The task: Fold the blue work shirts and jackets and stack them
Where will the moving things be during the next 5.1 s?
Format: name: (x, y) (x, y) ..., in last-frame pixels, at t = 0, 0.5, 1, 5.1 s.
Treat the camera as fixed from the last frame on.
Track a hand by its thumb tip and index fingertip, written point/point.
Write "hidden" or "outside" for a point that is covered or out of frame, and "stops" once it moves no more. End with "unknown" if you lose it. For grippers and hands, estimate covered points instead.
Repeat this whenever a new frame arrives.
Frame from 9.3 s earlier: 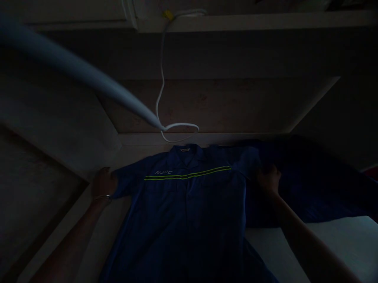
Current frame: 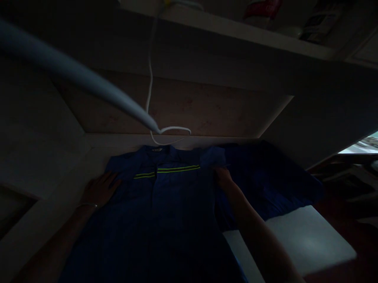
blue work shirt with thin yellow stripes: hidden (153, 218) (155, 219) (256, 185)
left hand: (118, 182)/(117, 173) (119, 181)/(117, 173) (119, 181)/(118, 173) (227, 195)/(221, 192)

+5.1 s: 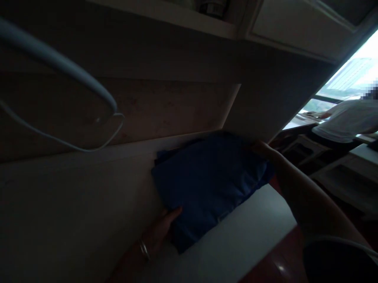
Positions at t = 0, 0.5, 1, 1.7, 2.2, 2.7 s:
left hand: (180, 204)/(180, 199) (194, 184)/(188, 172) (202, 201)/(201, 184) (212, 242)/(213, 220) (126, 262)/(138, 243) outside/(98, 261)
right hand: (251, 138)/(249, 146) (217, 153)/(215, 147) (226, 157)/(225, 150) (225, 191)/(223, 178) (164, 243)/(157, 238) outside

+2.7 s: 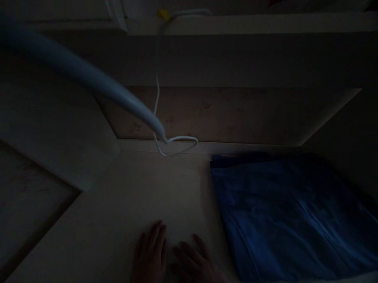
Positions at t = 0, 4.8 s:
blue work shirt with thin yellow stripes: (292, 220) (128, 222)
left hand: (161, 243)/(165, 227) (103, 156)/(105, 154)
right hand: (177, 277)/(172, 267) (182, 163)/(186, 152)

